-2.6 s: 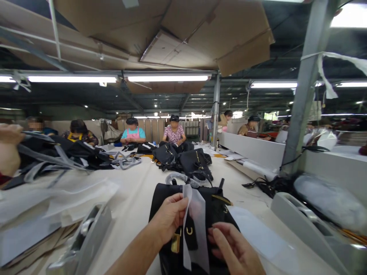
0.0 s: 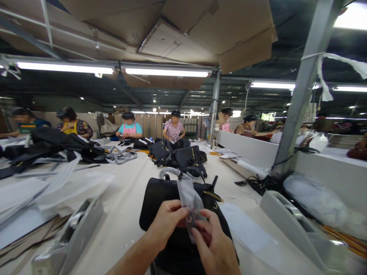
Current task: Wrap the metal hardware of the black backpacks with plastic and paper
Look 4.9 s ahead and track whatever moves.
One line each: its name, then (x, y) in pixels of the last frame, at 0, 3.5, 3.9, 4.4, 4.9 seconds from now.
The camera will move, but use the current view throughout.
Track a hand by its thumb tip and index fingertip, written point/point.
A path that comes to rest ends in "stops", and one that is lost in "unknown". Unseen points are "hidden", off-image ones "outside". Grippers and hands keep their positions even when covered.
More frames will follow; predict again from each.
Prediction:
black backpack with gold buckle: (181, 222) (171, 211) (168, 215) (170, 217) (180, 221)
translucent white wrapping paper: (190, 206) (178, 212) (176, 210) (175, 198) (176, 226)
left hand: (195, 208)/(196, 211) (180, 196)/(177, 202) (174, 194)/(175, 201) (178, 195)/(181, 200) (180, 195)/(180, 204)
right hand: (195, 226)/(196, 213) (186, 206)/(184, 196) (170, 181)/(180, 195) (172, 187)/(180, 197) (175, 189)/(181, 198)

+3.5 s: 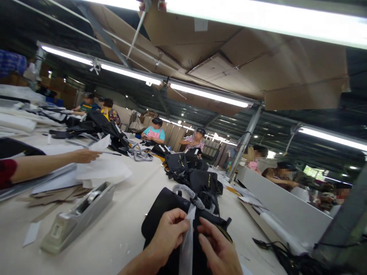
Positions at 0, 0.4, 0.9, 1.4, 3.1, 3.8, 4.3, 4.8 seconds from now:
black backpack with gold buckle: (181, 233) (177, 234) (178, 237) (182, 248) (185, 243) (179, 240) (177, 236) (177, 235)
translucent white wrapping paper: (188, 238) (186, 235) (188, 220) (182, 253) (188, 215) (188, 217) (178, 237) (176, 241)
left hand: (195, 221)/(189, 226) (190, 216)/(187, 224) (192, 219)/(194, 226) (196, 221)/(191, 230) (191, 221)/(191, 235) (190, 224)/(191, 222) (185, 216)/(181, 224) (183, 225)/(176, 220)
right hand: (198, 236)/(196, 223) (187, 200)/(194, 220) (188, 207)/(192, 222) (189, 210)/(193, 223) (241, 263)/outside (190, 219)/(192, 227) (185, 220)/(185, 216) (184, 212)/(180, 209)

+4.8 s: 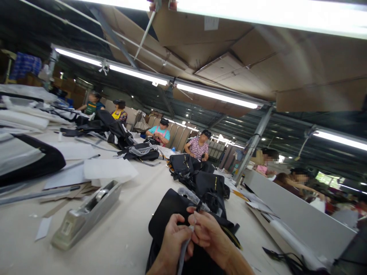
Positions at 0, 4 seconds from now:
black backpack with gold buckle: (183, 237) (165, 170)
left hand: (192, 228)/(185, 222) (178, 232)/(179, 217)
right hand: (193, 215)/(189, 211) (211, 199)/(208, 198)

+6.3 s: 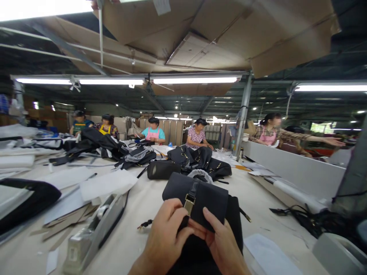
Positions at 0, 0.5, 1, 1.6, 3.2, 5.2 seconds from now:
black backpack with gold buckle: (198, 222) (201, 229) (198, 230) (200, 230) (200, 235) (197, 236)
left hand: (184, 223)/(189, 221) (193, 229)/(194, 234) (182, 215)/(185, 224) (192, 231)/(191, 239) (205, 249)/(196, 254) (202, 248)/(198, 253)
right hand: (202, 205)/(195, 202) (206, 216)/(199, 210) (205, 217)/(200, 211) (204, 222)/(198, 216) (219, 253)/(204, 239) unknown

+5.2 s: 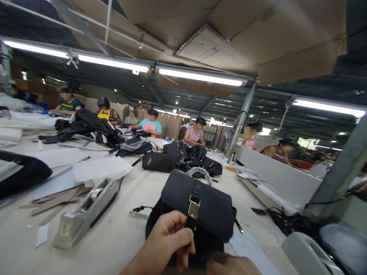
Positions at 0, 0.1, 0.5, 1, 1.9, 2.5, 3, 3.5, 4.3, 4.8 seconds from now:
black backpack with gold buckle: (192, 222) (192, 219) (191, 226) (189, 222) (189, 223) (192, 223) (196, 225) (191, 223) (186, 210) (188, 206)
left hand: (196, 232)/(191, 236) (194, 222)/(190, 229) (189, 201)/(193, 198) (191, 235)/(190, 231) (189, 228)/(192, 234) outside unknown

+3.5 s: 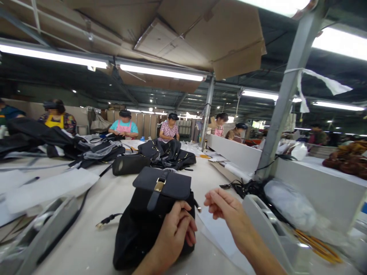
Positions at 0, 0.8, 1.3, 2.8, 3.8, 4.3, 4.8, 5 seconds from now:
black backpack with gold buckle: (155, 220) (157, 208) (158, 204) (152, 210) (149, 211) (151, 211) (148, 211) (147, 211)
right hand: (207, 191)/(203, 201) (180, 174)/(176, 179) (186, 183)/(181, 182) (187, 212)/(186, 214) (183, 227)/(177, 225) (188, 214)/(189, 218) (187, 218)/(183, 215) (189, 214)/(186, 216)

